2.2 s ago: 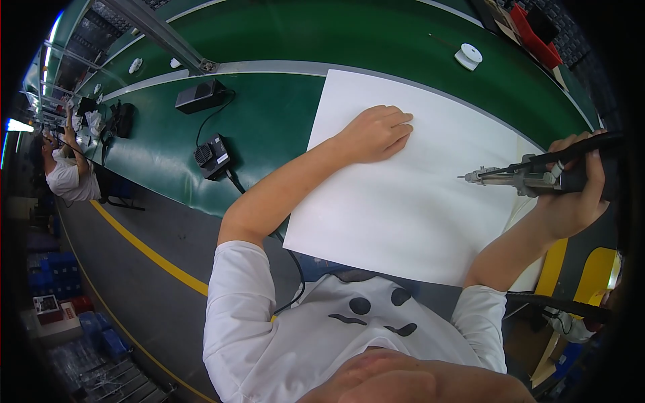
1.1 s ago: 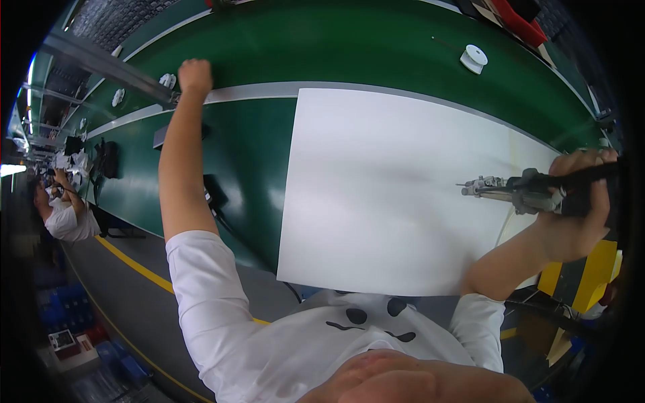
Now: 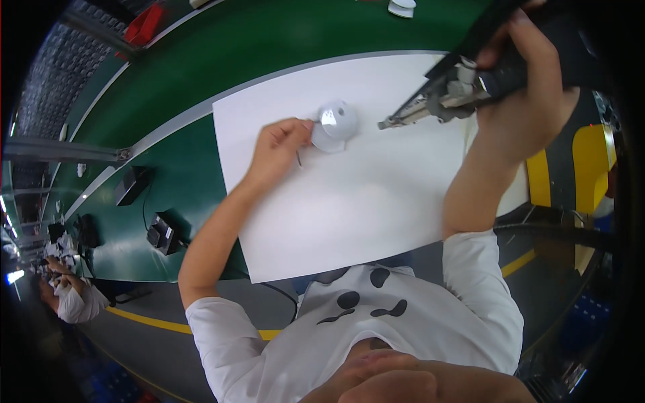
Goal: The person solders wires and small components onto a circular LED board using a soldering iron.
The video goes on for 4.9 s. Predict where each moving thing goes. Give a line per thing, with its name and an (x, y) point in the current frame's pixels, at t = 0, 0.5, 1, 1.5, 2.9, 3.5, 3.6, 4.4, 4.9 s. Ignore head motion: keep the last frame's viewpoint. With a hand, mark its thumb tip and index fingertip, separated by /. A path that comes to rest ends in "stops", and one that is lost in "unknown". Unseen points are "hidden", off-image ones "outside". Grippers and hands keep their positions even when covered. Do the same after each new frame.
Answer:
gray and black handheld tool with metal tip: (469, 89) (448, 97) (420, 86) (422, 86) (475, 63) (471, 58) (473, 58) (469, 66) (467, 64)
round white lamp part with wire: (336, 124) (353, 134) (347, 134) (348, 134) (353, 161) (352, 169) stops
left hand: (302, 125)/(308, 133) (356, 167)/(364, 143) (357, 166)/(360, 145) (356, 165)/(362, 145) (369, 175)/(375, 159) stops
right hand: (520, 29)/(506, 13) outside outside outside (498, 28)/(508, 21) (495, 35)/(503, 29) (497, 37)/(505, 31) (491, 32)/(499, 21) (494, 29)/(499, 16)

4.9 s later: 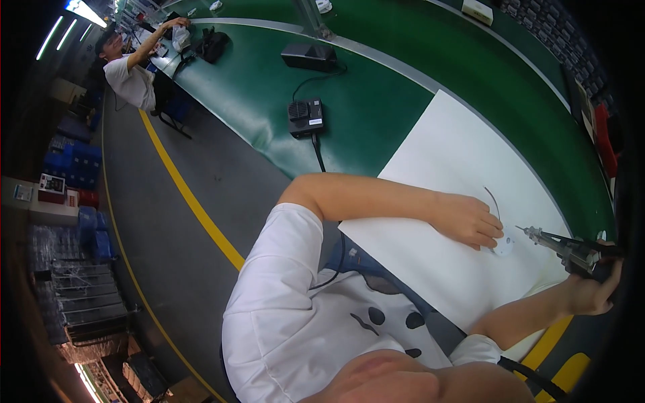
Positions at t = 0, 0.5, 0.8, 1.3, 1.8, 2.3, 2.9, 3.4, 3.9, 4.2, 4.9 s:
gray and black handheld tool with metal tip: (579, 254) (576, 263) (576, 254) (578, 251) (578, 246) (582, 268) (590, 256) (587, 261) (584, 256) (585, 251) (578, 245)
round white lamp part with wire: (503, 243) (505, 247) (510, 239) (511, 241) (512, 244) (514, 238) (581, 167) stops
round white lamp part with wire: (324, 5) (324, 5) (324, 5) (324, 5) (324, 5) (324, 5) (380, 19) (519, 167) (528, 228) stops

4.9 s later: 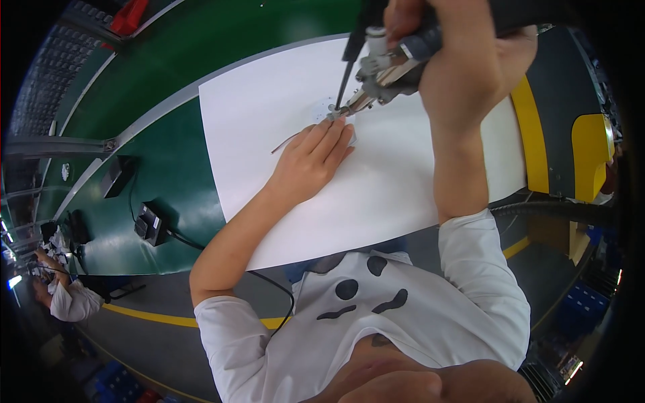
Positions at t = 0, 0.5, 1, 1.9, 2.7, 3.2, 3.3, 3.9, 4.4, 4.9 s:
gray and black handheld tool with metal tip: (403, 58) (440, 37) (406, 55) (468, 47) (467, 53) (464, 57) (462, 57) (453, 61) (453, 65) (448, 67)
round white lamp part with wire: (335, 116) (346, 123) (343, 125) (364, 126) (174, 48) stops
left hand: (344, 147)/(348, 127) (343, 153)/(353, 138) (342, 155)/(356, 140) (334, 146)/(346, 133) (231, 107)/(229, 111) (245, 115)/(236, 134) stops
right hand: outside outside outside outside (526, 0)/outside outside outside outside (527, 1)/(498, 1) outside/(495, 1)

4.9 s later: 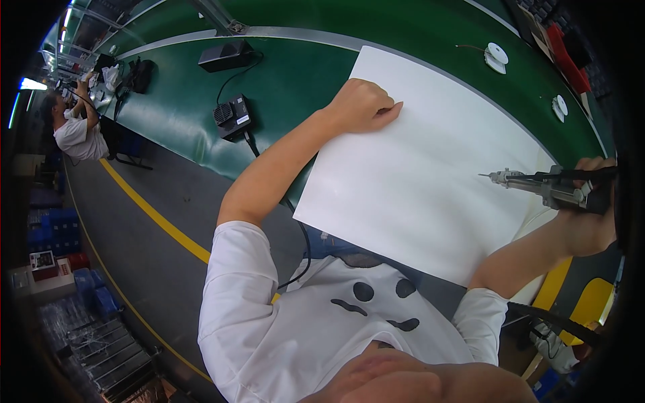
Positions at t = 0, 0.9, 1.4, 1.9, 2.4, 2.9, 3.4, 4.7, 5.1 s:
gray and black handheld tool with metal tip: (561, 188) (563, 187) (552, 183) (545, 173) (554, 172) (552, 169) (533, 148) (543, 162) (544, 162)
round white lamp part with wire: (201, 15) (201, 15) (225, 5) outside (447, 155) (452, 151) (449, 149) hidden (469, 171)
left hand: (397, 105)/(376, 112) (384, 52)/(373, 55) (246, 5)/(243, 4) outside (415, 153)/(409, 141) (434, 179)/(453, 168) (431, 177)/(450, 168) unknown
right hand: (618, 184)/(605, 175) (613, 176)/(610, 154) (610, 194)/(607, 175) (619, 192)/(617, 170) (600, 162)/(599, 143) (604, 138)/(594, 124) (580, 110)/(567, 115) (596, 136)/(583, 123) (597, 136)/(584, 123)

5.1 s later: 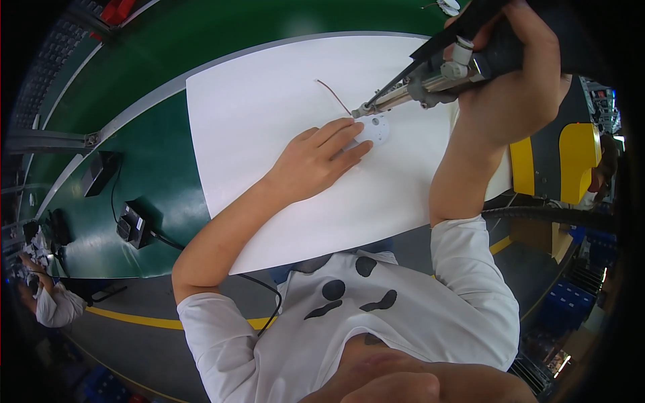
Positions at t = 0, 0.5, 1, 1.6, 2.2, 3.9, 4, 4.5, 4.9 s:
gray and black handheld tool with metal tip: (457, 73) (448, 70) (519, 82) (483, 71) (475, 72) (470, 80) (469, 83) (469, 74) (470, 72)
round white lamp part with wire: (371, 129) (371, 128) (295, 45) outside stops
left hand: (350, 156)/(364, 145) (354, 158)/(366, 144) (298, 87)/(303, 66) (293, 79)/(285, 85) (294, 81)/(278, 100) (294, 85)/(280, 103) stops
right hand: outside outside (580, 58)/(569, 38) (542, 25)/(523, 1) (525, 26)/(511, 4) (529, 16)/(502, 6) (530, 9)/outside (523, 12)/outside (516, 15)/outside

